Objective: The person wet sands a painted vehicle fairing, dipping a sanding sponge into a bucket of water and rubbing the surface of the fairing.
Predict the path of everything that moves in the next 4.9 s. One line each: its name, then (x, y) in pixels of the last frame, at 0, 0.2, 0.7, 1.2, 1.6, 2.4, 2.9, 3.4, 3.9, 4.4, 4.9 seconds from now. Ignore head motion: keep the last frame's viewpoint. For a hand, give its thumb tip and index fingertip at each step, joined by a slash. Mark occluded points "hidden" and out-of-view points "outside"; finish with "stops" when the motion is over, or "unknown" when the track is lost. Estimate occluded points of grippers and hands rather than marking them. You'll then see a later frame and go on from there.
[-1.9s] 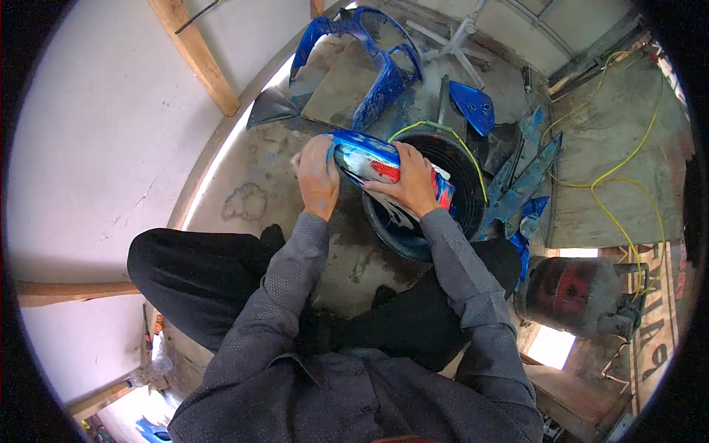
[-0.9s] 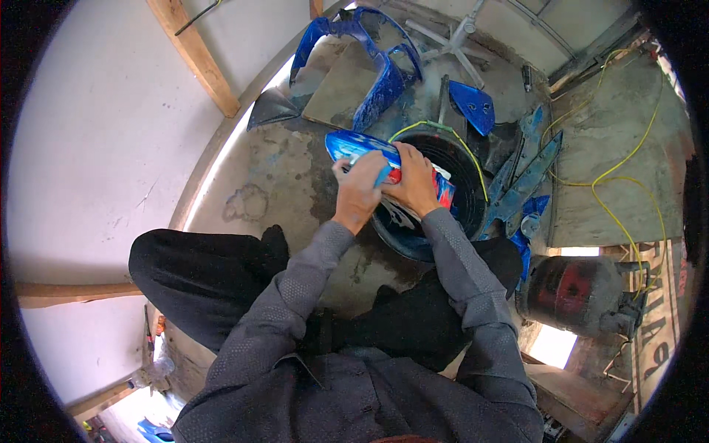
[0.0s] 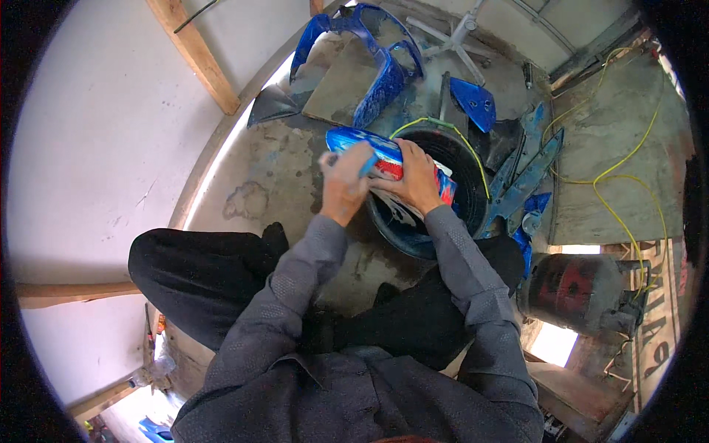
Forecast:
round blue and maroon sanding pad: (367, 165) (344, 154) (382, 171) (363, 168) (357, 166) (334, 162) (357, 170) (361, 178) (348, 167) (345, 166) (340, 164)
left hand: (363, 165)/(371, 150) (340, 151)/(342, 135) (379, 172)/(385, 154) (359, 166)/(365, 149) (355, 164)/(360, 148) (335, 158)/(337, 143) (349, 171)/(356, 158) (352, 178)/(361, 164) (345, 171)/(350, 155) (340, 171)/(346, 154) (338, 164)/(341, 149)

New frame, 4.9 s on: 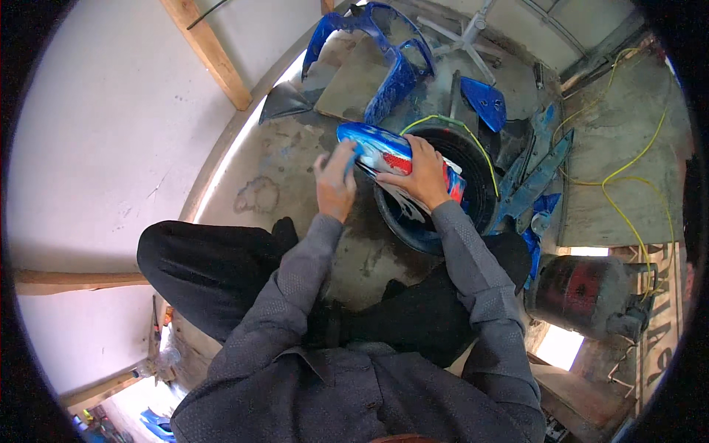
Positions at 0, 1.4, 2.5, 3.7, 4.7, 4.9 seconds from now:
round blue and maroon sanding pad: (351, 158) (334, 141) (362, 165) (341, 158) (322, 161) (316, 163)
left hand: (349, 159)/(352, 144) (343, 146)/(347, 130) (354, 175)/(365, 147) (354, 167)/(352, 146) (317, 149)/(310, 139) (317, 152)/(307, 141)

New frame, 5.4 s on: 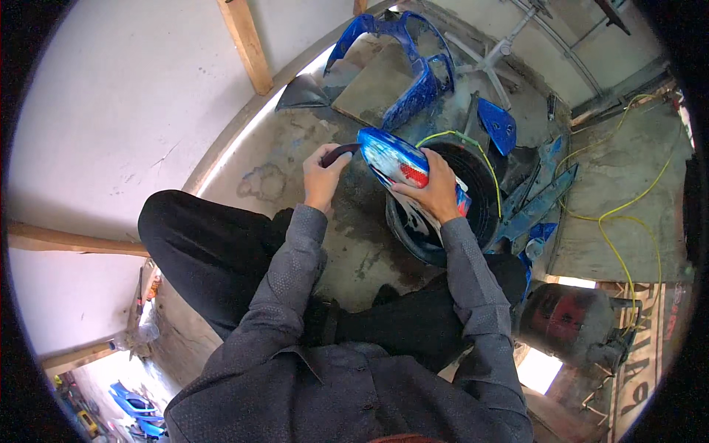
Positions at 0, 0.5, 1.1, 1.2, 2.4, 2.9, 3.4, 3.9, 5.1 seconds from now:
round blue and maroon sanding pad: (339, 153) (346, 146) (354, 178) (354, 178) (362, 174) (361, 161) (366, 180) (360, 153) (358, 165)
left hand: (347, 153)/(342, 143) (357, 153)/(347, 152) (360, 160)/(351, 157) (360, 161)/(351, 158) (357, 150)/(348, 165) (355, 137)/(344, 154) (360, 154)/(348, 169) (355, 131)/(347, 146) (358, 145)/(347, 158)
right hand: (393, 186)/(424, 146) (393, 193)/(420, 148) (380, 192)/(411, 143) stops

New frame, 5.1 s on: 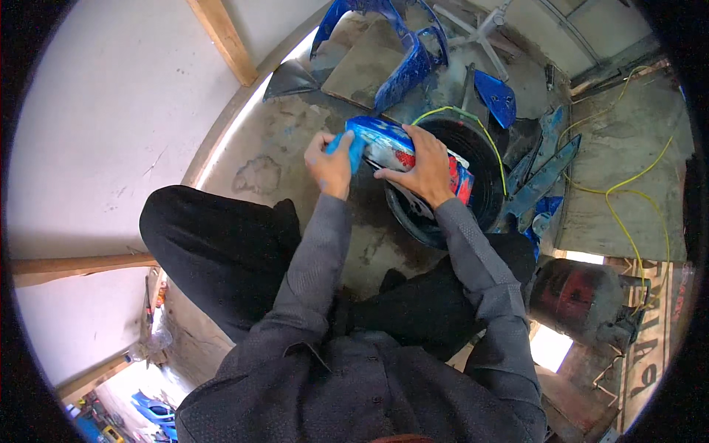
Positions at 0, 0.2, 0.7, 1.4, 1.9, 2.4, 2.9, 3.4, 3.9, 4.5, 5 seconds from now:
round blue and maroon sanding pad: (350, 151) (351, 151) (343, 144) (348, 145) (312, 144) (359, 166) (367, 156) (377, 148) (393, 156) (372, 138) (393, 146)
left hand: (348, 129)/(338, 144) (346, 132)/(335, 146) (345, 120)/(334, 134) (351, 125)/(339, 137) (307, 128)/(305, 125) (361, 147)/(368, 146) (356, 140)/(368, 139) (374, 159)/(379, 133) (397, 169)/(408, 144) (384, 147)/(390, 125) (388, 152)/(391, 126)
right hand: (376, 172)/(407, 122) (375, 174)/(406, 123) (376, 174)/(406, 123) (376, 169)/(408, 119) (376, 172)/(406, 121) (376, 163)/(381, 131) (385, 154)/(390, 147) (394, 169)/(418, 122) (397, 185)/(421, 125) unknown

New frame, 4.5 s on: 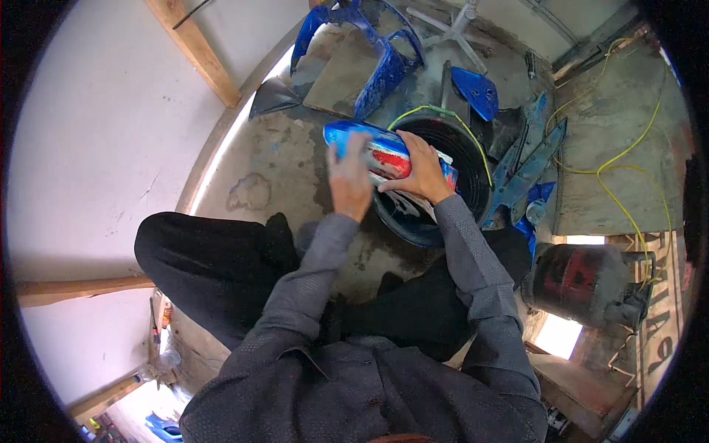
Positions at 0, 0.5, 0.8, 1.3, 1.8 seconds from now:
round blue and maroon sanding pad: (349, 145) (370, 150) (367, 151) (367, 154) (319, 133)
left hand: (362, 152)/(365, 130) (366, 156)/(366, 131) (358, 153)/(352, 132) (371, 165)/(378, 142) (327, 143)/(321, 120)

